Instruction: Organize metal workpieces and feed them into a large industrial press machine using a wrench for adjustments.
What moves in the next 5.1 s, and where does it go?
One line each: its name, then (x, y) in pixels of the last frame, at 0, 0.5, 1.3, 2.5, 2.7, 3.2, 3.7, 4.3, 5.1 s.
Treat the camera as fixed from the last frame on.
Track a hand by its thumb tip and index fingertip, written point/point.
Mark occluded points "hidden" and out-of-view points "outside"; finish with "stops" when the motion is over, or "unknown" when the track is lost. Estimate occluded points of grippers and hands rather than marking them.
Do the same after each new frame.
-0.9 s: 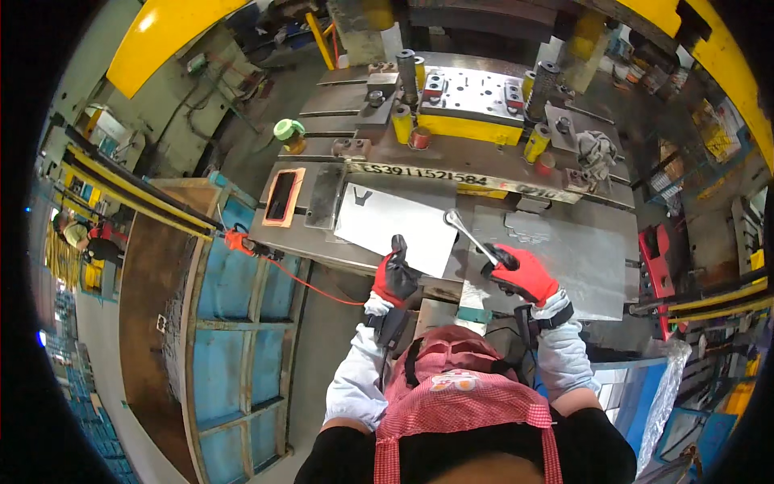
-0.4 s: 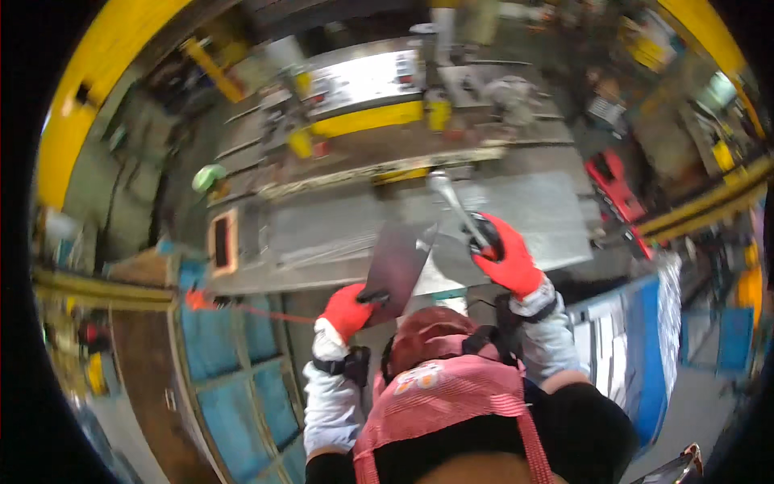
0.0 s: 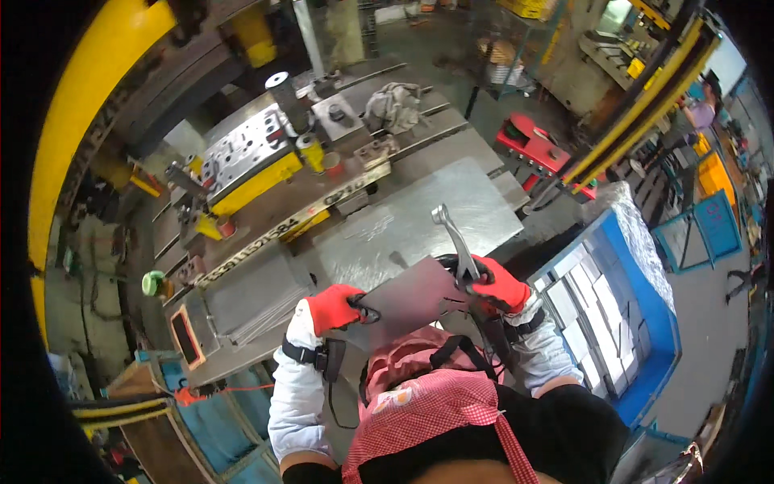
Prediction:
long silver wrench-like tool: (457, 242) (533, 205) (510, 188) (282, 250) (300, 272) (371, 226) (313, 222) (300, 225) (300, 227)
metal sheet with black mark: (409, 299) (474, 182) (456, 171) stops
plain rectangular metal sheet: (252, 293) (252, 293) (252, 293) (239, 289) (246, 288) (251, 206) (259, 179) (252, 180) (253, 181)
left hand: (364, 318)/(364, 297) (336, 268)/(322, 244) (329, 340)/(320, 331) (268, 309)/(279, 292) (283, 303)/(289, 295) (256, 260)/(258, 254) (260, 233)/(253, 215) (250, 225)/(262, 218) (253, 222)/(265, 209)
right hand: (463, 290)/(450, 262) (515, 212)/(508, 208) (499, 211)/(498, 201) (313, 273)/(302, 249) (341, 290)/(322, 267) (399, 277)/(378, 253) (343, 257)/(330, 242) (331, 255)/(321, 243) (330, 255)/(332, 250)

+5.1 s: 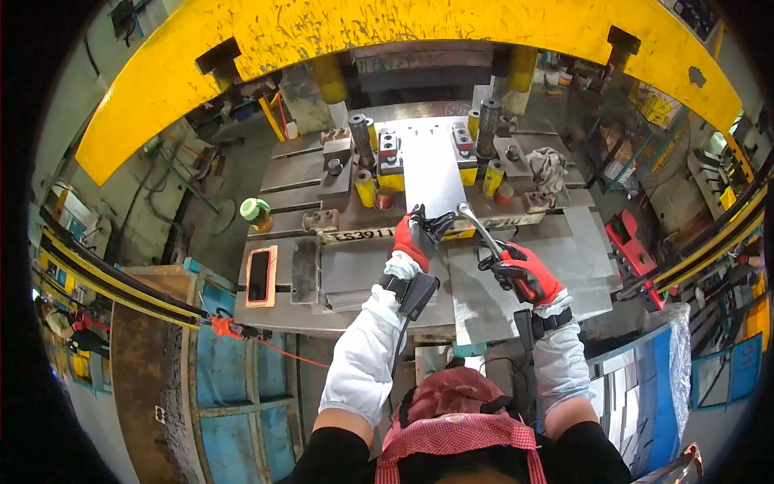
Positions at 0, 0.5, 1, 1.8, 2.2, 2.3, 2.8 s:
long silver wrench-like tool: (481, 231) (481, 230) (480, 231) (481, 231) (480, 230) (482, 231) (461, 160)
plain rectangular metal sheet: (432, 173) (432, 172) (430, 172) (429, 169) (428, 168) (433, 171) (433, 191)
left hand: (416, 208)/(431, 202) (418, 206)/(432, 202) (415, 208)/(429, 205) (416, 208)/(429, 201) (416, 206)/(432, 205) (417, 205)/(433, 205) (417, 224)/(429, 219)
right hand: (499, 265)/(498, 262) (501, 264)/(496, 260) (502, 267)/(493, 265) (503, 270)/(493, 267) (501, 264)/(489, 264) (500, 263)/(490, 255) (477, 193)/(469, 178)

